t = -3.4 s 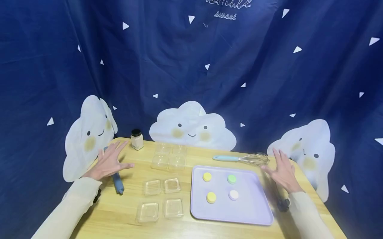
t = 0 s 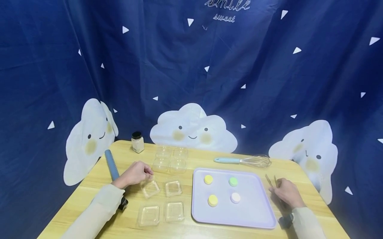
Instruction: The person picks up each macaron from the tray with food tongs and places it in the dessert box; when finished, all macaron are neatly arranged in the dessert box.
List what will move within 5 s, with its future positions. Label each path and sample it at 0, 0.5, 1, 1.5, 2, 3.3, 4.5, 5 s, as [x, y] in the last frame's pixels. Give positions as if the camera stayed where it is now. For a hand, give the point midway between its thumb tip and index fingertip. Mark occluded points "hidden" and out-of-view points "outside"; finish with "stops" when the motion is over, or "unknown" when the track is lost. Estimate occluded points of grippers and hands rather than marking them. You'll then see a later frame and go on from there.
metal food tongs: [272, 183] [273, 182] [272, 181] [273, 182] [271, 179] [228, 168] [213, 177] [216, 179]
right hand: [274, 188] [274, 187] [274, 187] [275, 187] [275, 183] [230, 172] [215, 182] [218, 184]

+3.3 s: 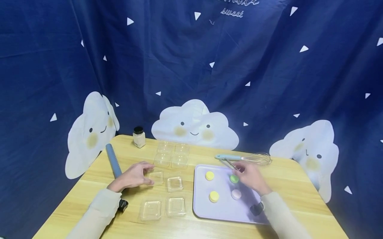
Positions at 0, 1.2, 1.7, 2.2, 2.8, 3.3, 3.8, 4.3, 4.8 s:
metal food tongs: [230, 166] [215, 174] [217, 176] [217, 178] [217, 177] [218, 173] [220, 162] [216, 149] [206, 143]
yellow macaron: [209, 176] [209, 176] [210, 176] [210, 175] [209, 174] [209, 170] [210, 158] [206, 145] [196, 138]
right hand: [232, 169] [217, 179] [220, 181] [219, 181] [221, 180] [220, 176] [222, 165] [219, 152] [208, 145]

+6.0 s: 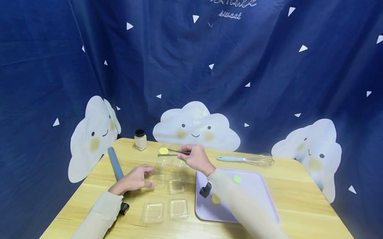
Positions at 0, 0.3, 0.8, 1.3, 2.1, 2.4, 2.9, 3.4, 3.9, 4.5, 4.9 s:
metal food tongs: [174, 153] [169, 162] [166, 174] [165, 176] [165, 176] [165, 176] [165, 176] [166, 174] [177, 157] [214, 150] [238, 156]
yellow macaron: [163, 151] [159, 162] [157, 175] [157, 178] [157, 179] [157, 179] [157, 179] [157, 181] [157, 181] [157, 181] hidden
left hand: [154, 178] [154, 179] [155, 178] [155, 178] [154, 178] [155, 178] [154, 178] [153, 175] [157, 160] [175, 171] [177, 180]
right hand: [176, 154] [171, 164] [169, 175] [168, 178] [166, 178] [166, 178] [168, 178] [170, 173] [179, 158] [216, 152] [238, 158]

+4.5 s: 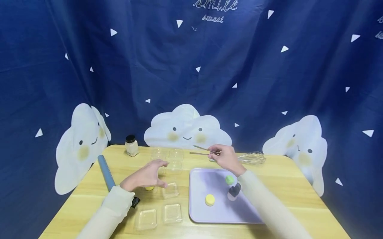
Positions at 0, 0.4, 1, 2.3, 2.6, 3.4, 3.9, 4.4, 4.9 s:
metal food tongs: [205, 151] [228, 156] [241, 170] [241, 181] [240, 181] [241, 180] [241, 175] [241, 166] [232, 154]
green macaron: [229, 180] [229, 180] [229, 180] [229, 180] [229, 179] [229, 178] [230, 172] [229, 162] [220, 149]
clear square dessert box base: [172, 213] [172, 213] [172, 213] [167, 210] [168, 208] stops
left hand: [167, 175] [169, 184] [168, 189] [167, 185] stops
right hand: [206, 154] [229, 158] [241, 172] [244, 184] [243, 184] [244, 182] [245, 177] [245, 167] [235, 157]

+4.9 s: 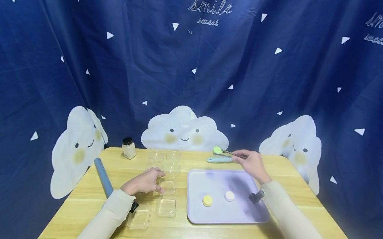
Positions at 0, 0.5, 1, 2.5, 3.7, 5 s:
metal food tongs: [229, 154] [213, 152] [195, 160] [176, 182] [177, 182] [185, 168]
green macaron: [217, 150] [202, 149] [182, 159] [166, 184] stops
right hand: [232, 157] [217, 154] [197, 162] [178, 182] [180, 182] [189, 170]

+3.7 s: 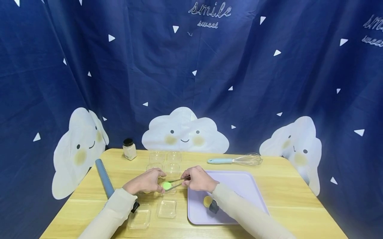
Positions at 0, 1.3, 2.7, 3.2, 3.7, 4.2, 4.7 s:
metal food tongs: [177, 183] [186, 169] [218, 173] [223, 182] [224, 193] [220, 201] [220, 202]
left hand: [164, 185] [161, 179] [139, 209] [137, 216] [138, 217] [140, 215] [141, 213]
right hand: [180, 183] [189, 170] [220, 176] [226, 185] [226, 196] [223, 203] [223, 205]

